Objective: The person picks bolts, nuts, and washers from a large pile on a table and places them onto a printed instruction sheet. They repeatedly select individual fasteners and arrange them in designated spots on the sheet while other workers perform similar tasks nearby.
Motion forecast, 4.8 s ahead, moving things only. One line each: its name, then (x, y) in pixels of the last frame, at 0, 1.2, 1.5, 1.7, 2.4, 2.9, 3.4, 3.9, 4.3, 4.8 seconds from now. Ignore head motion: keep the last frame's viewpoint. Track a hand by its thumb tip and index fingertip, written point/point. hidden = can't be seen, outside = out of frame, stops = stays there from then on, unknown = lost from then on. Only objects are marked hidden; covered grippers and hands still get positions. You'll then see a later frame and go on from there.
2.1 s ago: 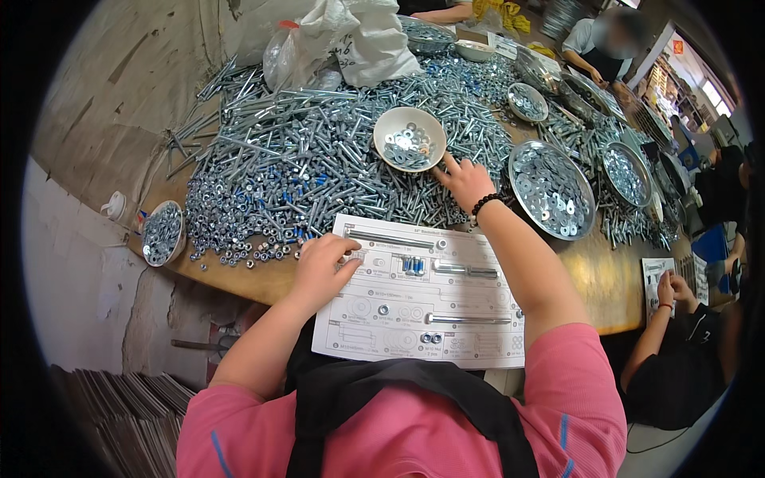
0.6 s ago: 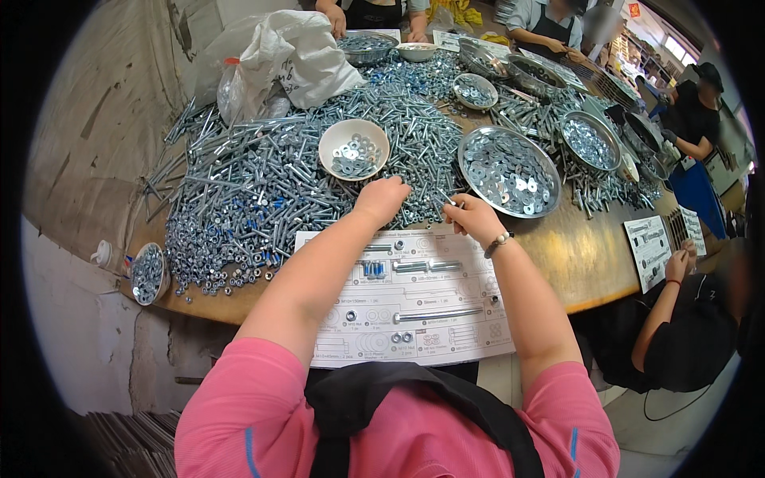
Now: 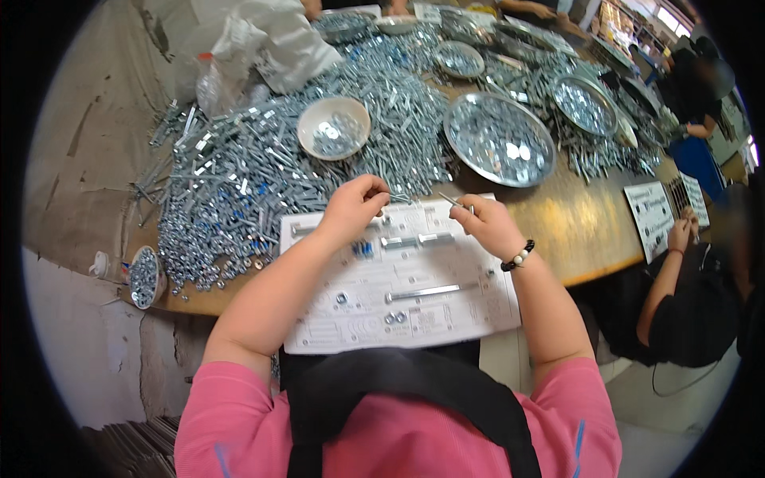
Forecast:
short silver bolts: (454, 202) (463, 311) stops
short silver bolts: (398, 197) (456, 307) (464, 308) (465, 308) (467, 308) (459, 308) stops
left hand: (385, 199)/(385, 194) (450, 317)/(453, 300) (456, 324)/(457, 308) (457, 322)/(456, 306) (458, 326)/(459, 306) (445, 314)/(446, 289) (394, 198)/(397, 178) (414, 192)/(416, 192) (413, 195)/(414, 196) (416, 200)/(420, 193)
right hand: (452, 212)/(455, 213) (467, 323)/(473, 316) (504, 298)/(482, 282) (528, 296)/(496, 274) (543, 280)/(527, 265) (490, 278)/(489, 266) (463, 203)/(462, 194) (442, 183)/(440, 185) (440, 192)/(434, 188) (461, 219)/(460, 211)

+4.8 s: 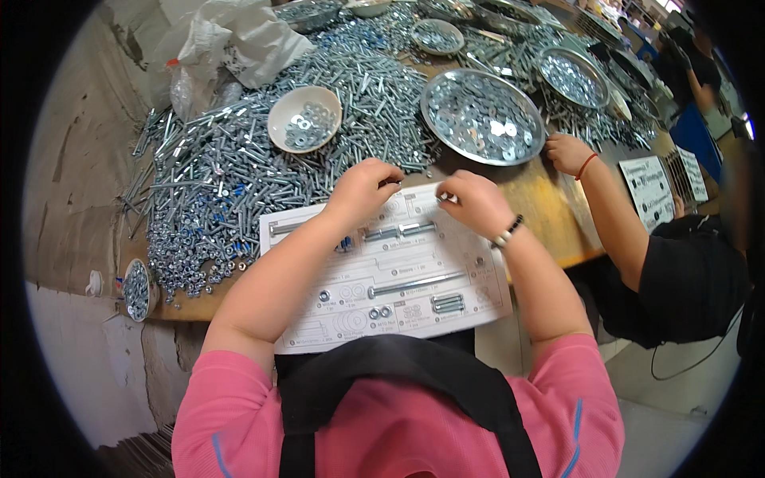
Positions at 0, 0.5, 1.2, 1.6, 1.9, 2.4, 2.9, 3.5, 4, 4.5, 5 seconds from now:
small hex nuts: (393, 183) (480, 281) (481, 290) stops
small hex nuts: (445, 196) (485, 287) (492, 295) (488, 296) stops
left hand: (395, 188)/(399, 180) (472, 283)/(475, 278) (473, 291)/(486, 279) (471, 298)/(485, 279) (472, 298)/(484, 279) (413, 291)/(418, 275) (282, 282)/(279, 271) (285, 287)/(282, 274) (280, 288)/(280, 280) stops
right hand: (445, 204)/(444, 196) (481, 300)/(484, 291) (492, 300)/(496, 294) (488, 298)/(492, 288) (485, 298)/(487, 284) (509, 267)/(509, 250) (491, 146)/(493, 126) (448, 130)/(443, 122) (462, 124)/(455, 118) (512, 92)/(508, 94) (462, 136)/(466, 130)

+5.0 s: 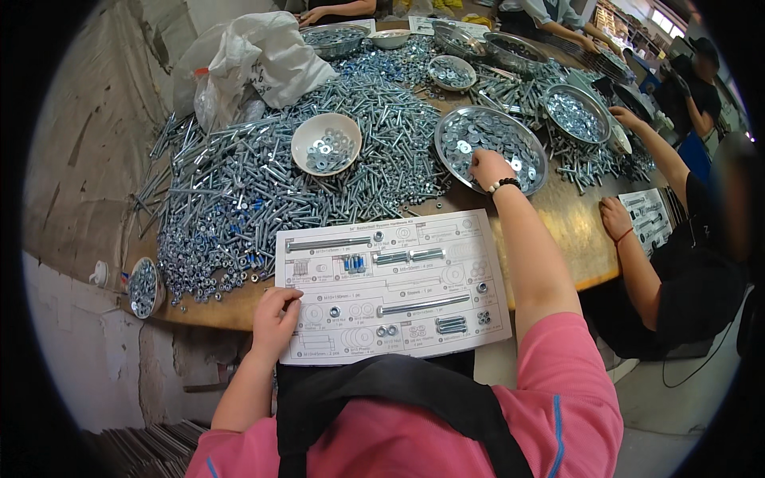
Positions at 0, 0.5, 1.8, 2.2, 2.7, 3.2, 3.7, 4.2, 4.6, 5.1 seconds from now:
stack of large washers: (510, 156) (510, 166) (395, 258) (390, 255) (410, 273) (434, 293) (463, 247) (468, 248) stops
stack of large washers: hidden hidden hidden hidden hidden (443, 293) (458, 319) (463, 289) (428, 297) (465, 246)
left hand: (296, 304)/(298, 296) (303, 299)/(305, 291) (394, 271)/(394, 244) (392, 265)/(396, 237) (398, 285)/(414, 256) (420, 301)/(438, 279) (454, 255)/(463, 243) (440, 296)/(456, 273) (413, 302)/(430, 286) (456, 257)/(465, 239)
right hand: (472, 171)/(476, 166) (518, 149)/(513, 150) (424, 232)/(391, 226) (417, 245)/(385, 232) (407, 279)/(402, 242) (435, 302)/(430, 253) (449, 325)/(441, 293) (455, 298)/(453, 254) (426, 310)/(418, 253) (428, 339)/(414, 299)

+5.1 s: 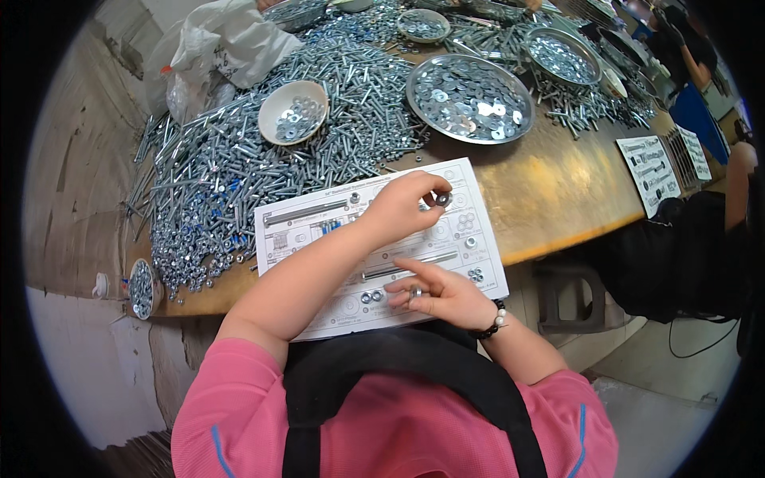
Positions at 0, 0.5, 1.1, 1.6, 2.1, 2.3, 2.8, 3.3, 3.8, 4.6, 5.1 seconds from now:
small silver washer: hidden hidden hidden hidden hidden hidden hidden hidden (321, 121) (348, 190) (391, 187)
small silver washer: hidden hidden hidden hidden hidden hidden hidden hidden hidden (341, 193) (311, 220)
small silver washer: hidden hidden hidden hidden hidden hidden hidden hidden hidden (346, 193) (314, 219)
left hand: (436, 211)/(444, 191) (443, 209)/(444, 192) (449, 225)/(453, 205) (452, 252)/(460, 233) (260, 231)/(256, 214) (268, 229)/(264, 213) (271, 156)/(266, 131) (300, 138)/(305, 130) (317, 130)/(319, 115) (331, 200)/(328, 186) (302, 226)/(301, 213)
right hand: (412, 304)/(394, 261) (451, 270)/(439, 239) (506, 182)/(496, 172) (501, 94)/(504, 89) (509, 211)/(504, 201) (514, 217)/(509, 206) (395, 236)/(386, 221) (400, 257)/(389, 241) (374, 207)/(369, 193) (357, 191)/(351, 185) (390, 184)/(392, 179)

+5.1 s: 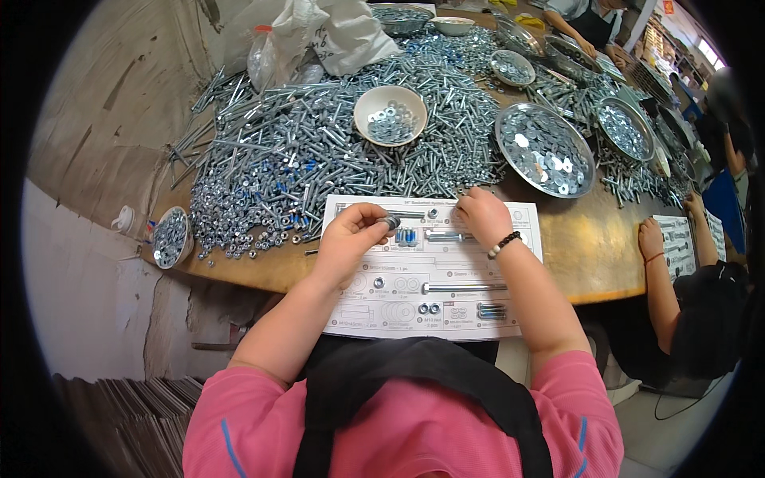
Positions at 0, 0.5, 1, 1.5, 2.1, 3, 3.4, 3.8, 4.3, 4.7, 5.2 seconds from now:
printed instruction sheet: (430, 270) (430, 270) (430, 270) (430, 270) (430, 270) (430, 270) (429, 272) (430, 271) (429, 272) (436, 271) (465, 271)
small silver washer: (460, 212) (459, 210) (459, 209) (459, 209) (459, 209) (459, 209) (459, 209) (460, 205) (459, 213) (619, 234) (619, 234)
small silver washer: (392, 222) (423, 229) (409, 276) (412, 281) (414, 282) stops
small silver washer: (390, 222) (412, 234) (392, 223) (399, 282) stops
left hand: (384, 226)/(386, 213) (407, 238)/(407, 225) (390, 228)/(390, 214) (372, 260)/(381, 248) (388, 293)/(394, 288) (334, 197)/(334, 183) (327, 211)/(331, 195) (328, 209)/(333, 193) (325, 210)/(334, 193) (315, 207)/(322, 194) (353, 213)/(361, 190)
right hand: (462, 208)/(464, 205) (429, 232)/(423, 228) (416, 273)/(416, 271) (419, 285)/(420, 285) (428, 292)/(427, 292) (514, 285)/(504, 276) (545, 298)/(548, 281) (461, 212)/(464, 200) (461, 223)/(463, 210) (539, 307)/(545, 297) (565, 316)/(561, 305)

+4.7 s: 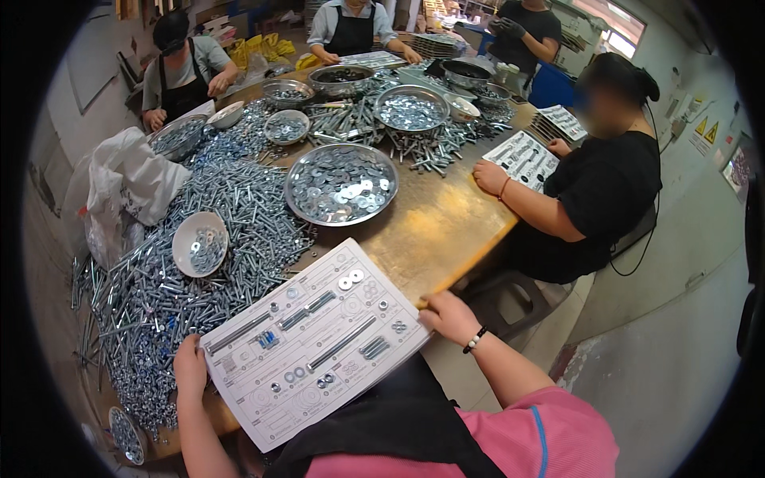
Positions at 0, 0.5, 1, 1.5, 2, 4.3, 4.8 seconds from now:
printed instruction sheet: (317, 344) (339, 329) (405, 283) (435, 266) (443, 251) stops
left hand: (198, 351)/(197, 336) (226, 340)/(221, 316) (310, 291)/(301, 269) (349, 280)/(340, 259) (301, 339)/(298, 321) unknown
right hand: (420, 313)/(420, 301) (454, 299)/(444, 294) (505, 262)/(496, 258) (489, 277)/(478, 271) (496, 258)/(484, 253) unknown

